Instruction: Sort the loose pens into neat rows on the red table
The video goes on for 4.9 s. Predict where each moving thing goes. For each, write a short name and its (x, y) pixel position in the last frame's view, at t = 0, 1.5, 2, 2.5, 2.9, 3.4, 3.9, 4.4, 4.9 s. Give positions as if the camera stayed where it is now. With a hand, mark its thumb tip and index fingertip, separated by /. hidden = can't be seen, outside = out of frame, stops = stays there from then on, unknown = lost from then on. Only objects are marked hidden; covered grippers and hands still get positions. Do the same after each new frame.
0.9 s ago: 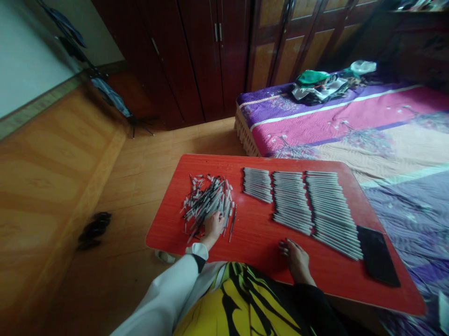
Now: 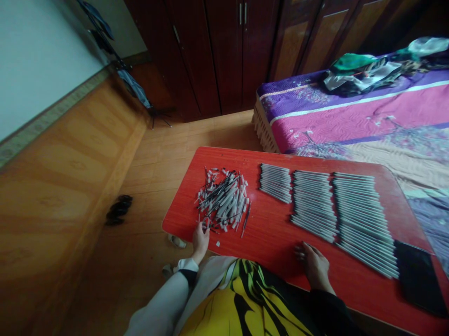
bunch of black pen refills: hidden (232, 232) (247, 220) (249, 216) stops
right hand: (301, 243)/(302, 243) (224, 229)/(225, 232) (242, 219)/(242, 223) (248, 219)/(247, 222) (248, 218)/(248, 221) (248, 216)/(251, 222) stops

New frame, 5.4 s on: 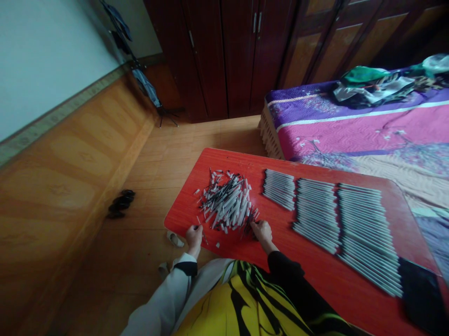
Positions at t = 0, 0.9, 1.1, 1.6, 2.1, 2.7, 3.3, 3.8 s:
black pen refill: hidden hidden hidden hidden hidden (262, 220) (257, 224) (244, 238)
left hand: (200, 225)/(203, 228) (233, 215)/(233, 213) (234, 215)/(235, 211) (236, 211)/(235, 210) (244, 222)/(242, 224) (245, 223)/(241, 220) (239, 218)/(236, 217) (236, 217)/(237, 219)

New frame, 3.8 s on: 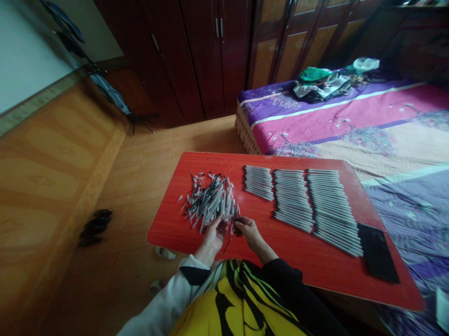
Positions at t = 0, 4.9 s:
black pen refill: (231, 235) (243, 220)
right hand: (235, 222)/(234, 223) (245, 226)/(241, 218)

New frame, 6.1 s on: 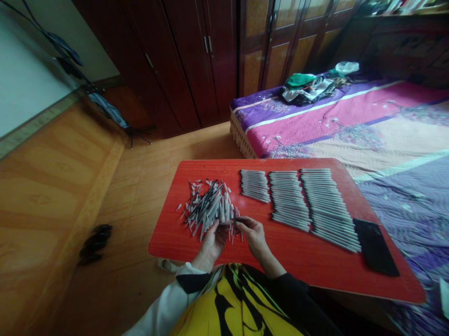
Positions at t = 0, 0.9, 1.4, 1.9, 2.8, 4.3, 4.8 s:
left hand: (220, 221)/(222, 221) (218, 218)/(220, 219) (219, 218)/(218, 218) (218, 219)/(218, 219) stops
right hand: (236, 223)/(236, 219) (235, 224)/(234, 222) (237, 220)/(237, 233) (236, 223)/(236, 229) (230, 230)/(231, 237) stops

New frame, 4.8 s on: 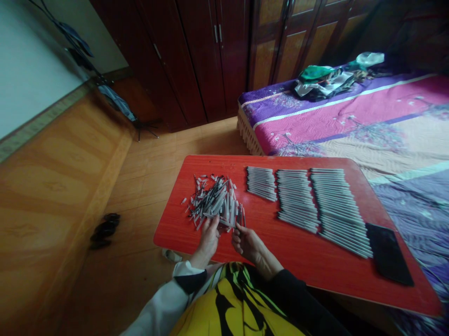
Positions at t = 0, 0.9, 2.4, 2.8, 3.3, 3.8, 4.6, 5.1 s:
grey pen barrel: (224, 223) (209, 227) (235, 230) (238, 227) (244, 232) (244, 229) (243, 231) (248, 228)
left hand: (219, 216)/(220, 216) (205, 220)/(205, 220) (236, 237)/(239, 238) (234, 234)/(238, 238) (240, 238)/(244, 241) (238, 235)/(242, 236) (237, 236)/(242, 237) (244, 233)/(248, 235)

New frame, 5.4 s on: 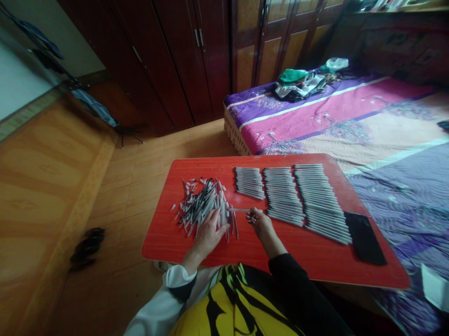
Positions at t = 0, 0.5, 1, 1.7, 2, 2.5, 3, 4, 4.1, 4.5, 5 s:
grey pen barrel: (241, 211) (252, 198) stops
black pen refill: hidden hidden hidden (234, 218) (234, 216) (238, 217) (241, 207) (225, 219) (224, 218) hidden hidden
grey pen barrel: hidden hidden hidden hidden hidden (195, 228) (212, 231) (214, 227) (208, 228) (185, 234) (186, 237)
left hand: (228, 224)/(225, 209) (208, 244)/(208, 236) (194, 245)/(195, 238) (198, 230)/(196, 228) (199, 229)/(198, 228) (199, 228)/(198, 226) (216, 232)/(219, 228) (217, 231)/(219, 228) unknown
right hand: (251, 207)/(252, 211) (257, 193)/(258, 196) (253, 194)/(254, 194) (235, 226)/(236, 227) (235, 222)/(237, 223) (238, 222)/(238, 223) (235, 210)/(234, 211) (223, 222)/(221, 217) (221, 223)/(220, 217) (210, 238)/(210, 238) (202, 238)/(202, 240)

